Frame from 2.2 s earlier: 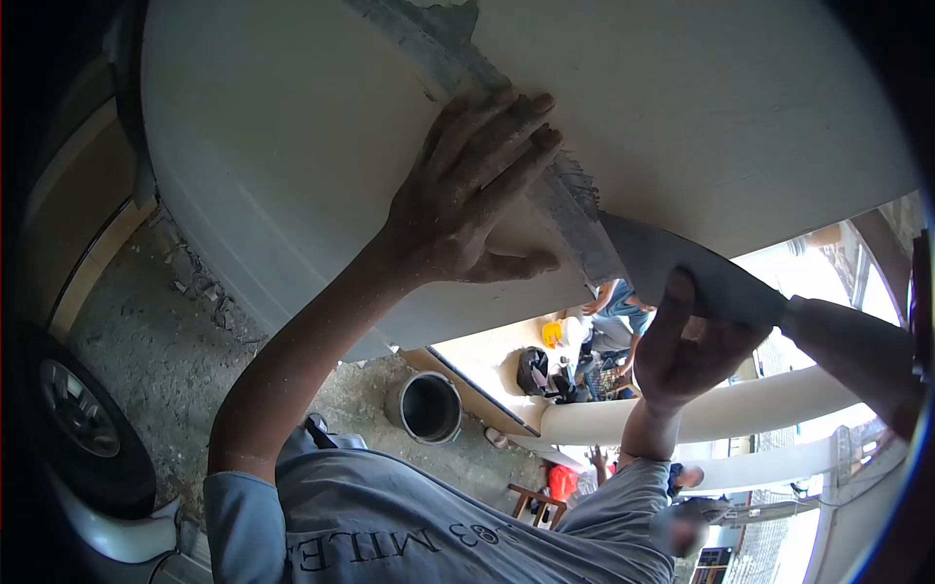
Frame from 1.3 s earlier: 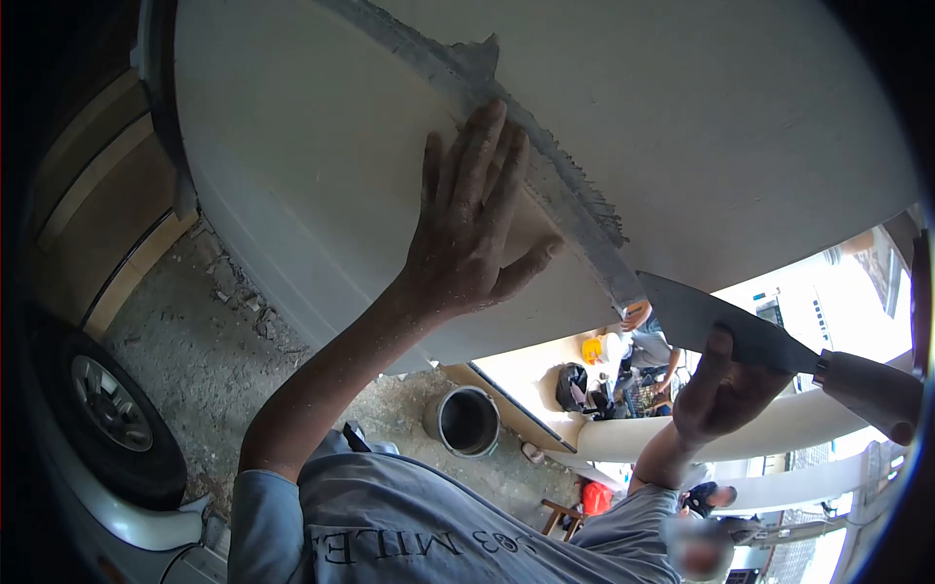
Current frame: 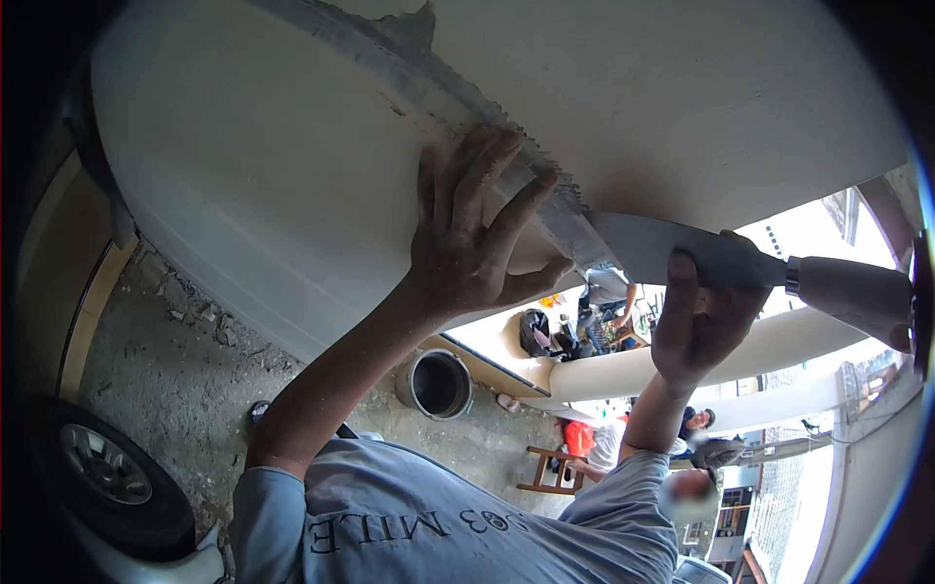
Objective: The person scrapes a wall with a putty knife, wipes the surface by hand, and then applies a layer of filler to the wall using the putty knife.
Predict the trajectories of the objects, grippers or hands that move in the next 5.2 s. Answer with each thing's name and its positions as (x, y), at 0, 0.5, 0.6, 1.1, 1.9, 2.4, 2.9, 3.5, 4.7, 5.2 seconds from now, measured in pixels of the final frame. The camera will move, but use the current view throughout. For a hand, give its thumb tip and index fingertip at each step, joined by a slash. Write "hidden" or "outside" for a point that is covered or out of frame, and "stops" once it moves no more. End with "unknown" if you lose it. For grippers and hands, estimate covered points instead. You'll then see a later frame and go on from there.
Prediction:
putty knife with wooden handle: (760, 269) (753, 305) (735, 302) (746, 343) (735, 318) (749, 270) (748, 222) (746, 216) (741, 216) (715, 229)
right hand: (674, 266)/(728, 239) (662, 287)/(713, 263) (646, 280)/(694, 259) (694, 327)/(734, 310) (659, 303)/(716, 288) (672, 266)/(725, 236) (683, 247)/(730, 203) (678, 234)/(748, 186) (676, 237)/(744, 197) (665, 249)/(709, 199)

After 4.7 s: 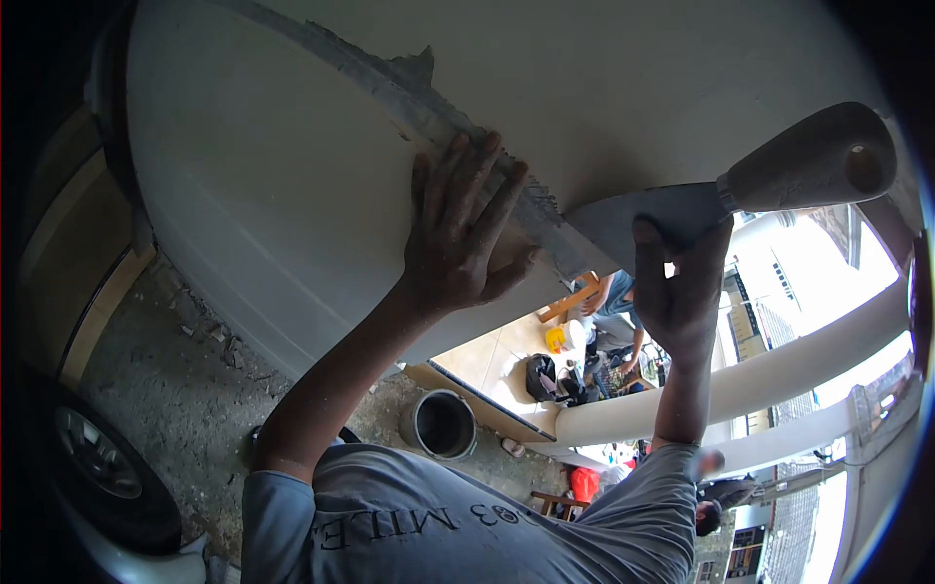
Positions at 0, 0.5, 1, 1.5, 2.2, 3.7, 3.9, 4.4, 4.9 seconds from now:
putty knife with wooden handle: (698, 204) (673, 217) (627, 200) (690, 365) (489, 413) (432, 459) (426, 454) (360, 429) (221, 433)
right hand: (643, 234)/(697, 185) (631, 242)/(663, 190) (615, 241)/(643, 182) (648, 377)/(674, 355) (479, 422)/(485, 411) (427, 474)/(426, 467) (425, 470)/(423, 464) (367, 439)/(364, 431) (226, 445)/(230, 442)

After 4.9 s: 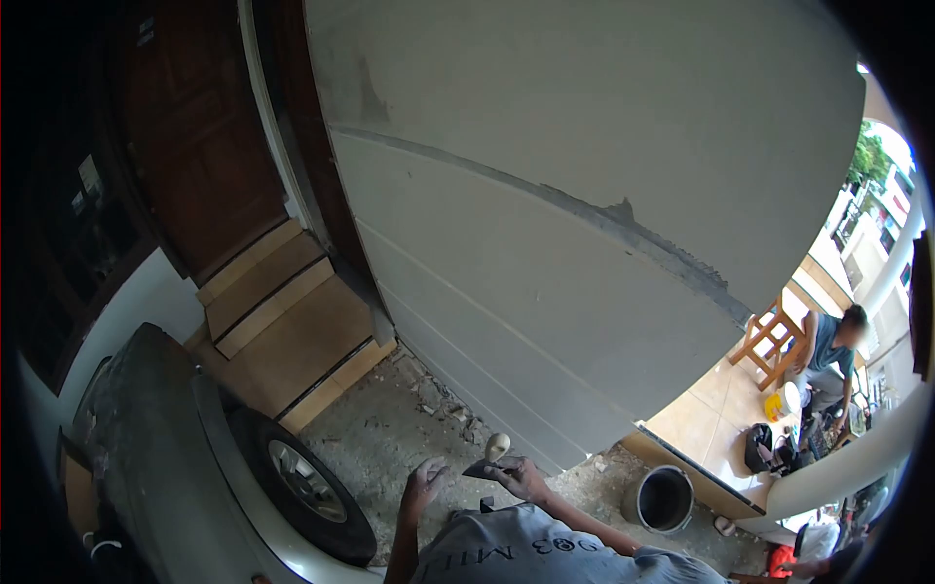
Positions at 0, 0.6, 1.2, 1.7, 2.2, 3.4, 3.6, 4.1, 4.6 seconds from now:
putty knife with wooden handle: (486, 464) (439, 410) (411, 320) (380, 306) (377, 291) (486, 308) (500, 306) (536, 278) (541, 281)
left hand: (447, 470)/(441, 461) (409, 430)/(412, 430) (387, 327)/(388, 322) (370, 275)/(381, 267) (372, 247)/(379, 233) (449, 262)/(450, 270) (476, 251)/(478, 261) (523, 208)/(534, 223) (488, 213)/(500, 223)
right hand: (490, 473)/(492, 473) (436, 412)/(433, 412) (412, 323)/(411, 322) (381, 323)/(399, 304) (367, 304)/(364, 316) (492, 326)/(487, 326) (501, 332)/(492, 333) (536, 314)/(525, 305) (572, 301)/(523, 279)

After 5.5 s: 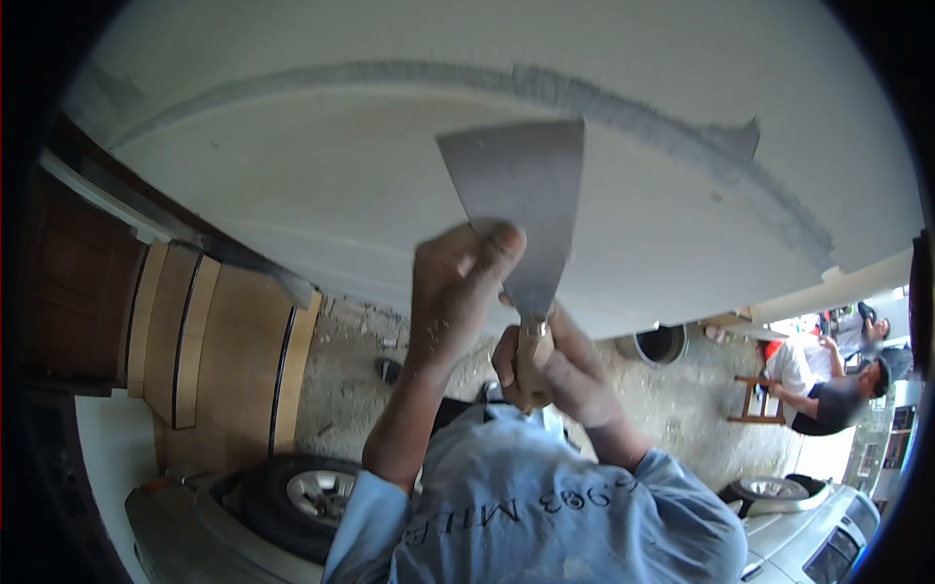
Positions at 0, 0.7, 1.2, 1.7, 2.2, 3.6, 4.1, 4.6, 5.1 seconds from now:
putty knife with wooden handle: (533, 296) (559, 236) (554, 229) (553, 215) (565, 233) (575, 213) (583, 227) (608, 227) (603, 208)
left hand: (509, 234)/(525, 240) (523, 102)/(546, 154) (527, 102)/(548, 153) (517, 84)/(539, 143) (529, 109)/(554, 146) (506, 104)/(525, 160) (542, 129)/(556, 164) (556, 134)/(570, 168) (528, 110)/(553, 161)
right hand: (547, 344)/(503, 305) (565, 294)/(533, 255) (553, 286)/(530, 247) (551, 275)/(529, 239) (563, 285)/(541, 250) (570, 262)/(555, 231) (602, 276)/(564, 248) (614, 270)/(587, 255) (608, 254)/(590, 255)

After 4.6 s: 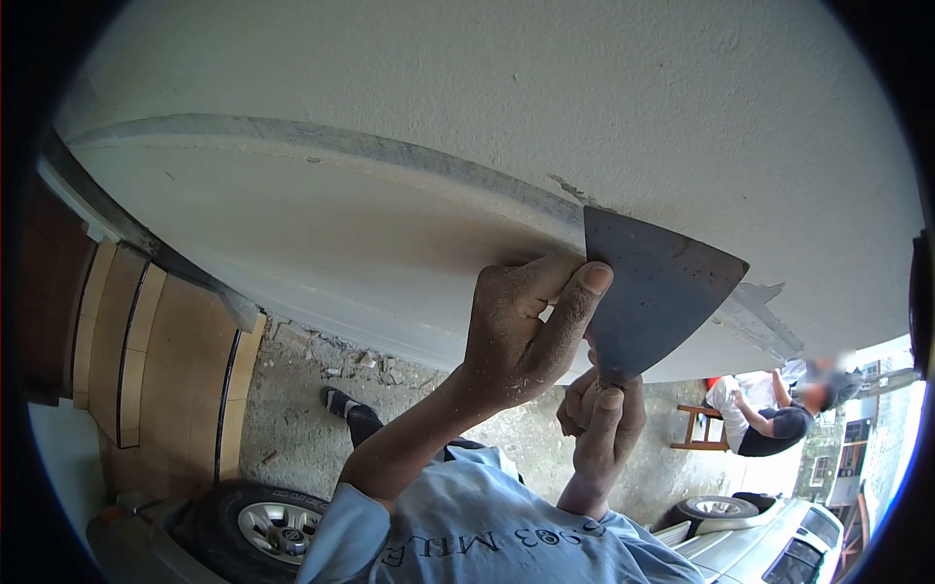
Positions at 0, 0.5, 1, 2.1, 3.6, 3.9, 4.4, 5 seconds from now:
putty knife with wooden handle: (622, 358) (624, 344) (613, 334) (555, 303) (527, 379) (641, 415) (651, 386) (673, 354)
left hand: (604, 278)/(600, 300) (587, 254)/(589, 297) (564, 240)/(577, 285) (453, 189)/(498, 238) (317, 215)/(241, 162) (232, 170)/(183, 164) (608, 295)/(603, 275) (576, 230)/(592, 254)
right hand: (616, 388)/(586, 362) (614, 375)/(591, 366) (603, 370)/(582, 352) (546, 341)/(540, 320) (504, 414)/(495, 392) (628, 443)/(606, 416) (647, 412)/(638, 359) (672, 383)/(698, 316)

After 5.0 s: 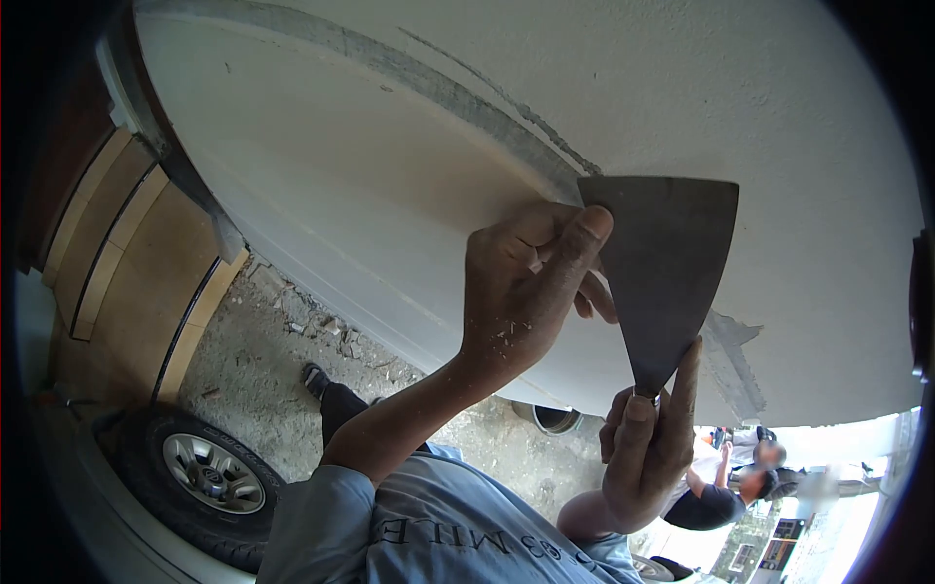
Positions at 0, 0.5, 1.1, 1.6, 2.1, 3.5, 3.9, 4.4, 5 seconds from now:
putty knife with wooden handle: (653, 364) (674, 379) (652, 366) (632, 342) (634, 343) (658, 368) (648, 359) (657, 357) (659, 353)
left hand: (601, 220)/(604, 253) (624, 235)/(625, 264) (613, 233)/(611, 260) (578, 208)/(595, 232) (577, 204)/(594, 229) (616, 243)/(614, 267) (599, 223)/(605, 248) (602, 227)/(604, 261) (590, 213)/(603, 241)
right hand: (643, 397)/(679, 344) (661, 421)/(699, 360) (637, 401)/(678, 349) (618, 384)/(665, 332) (622, 382)/(668, 330) (646, 404)/(689, 354) (639, 394)/(684, 339) (659, 403)/(698, 344) (645, 407)/(689, 350)

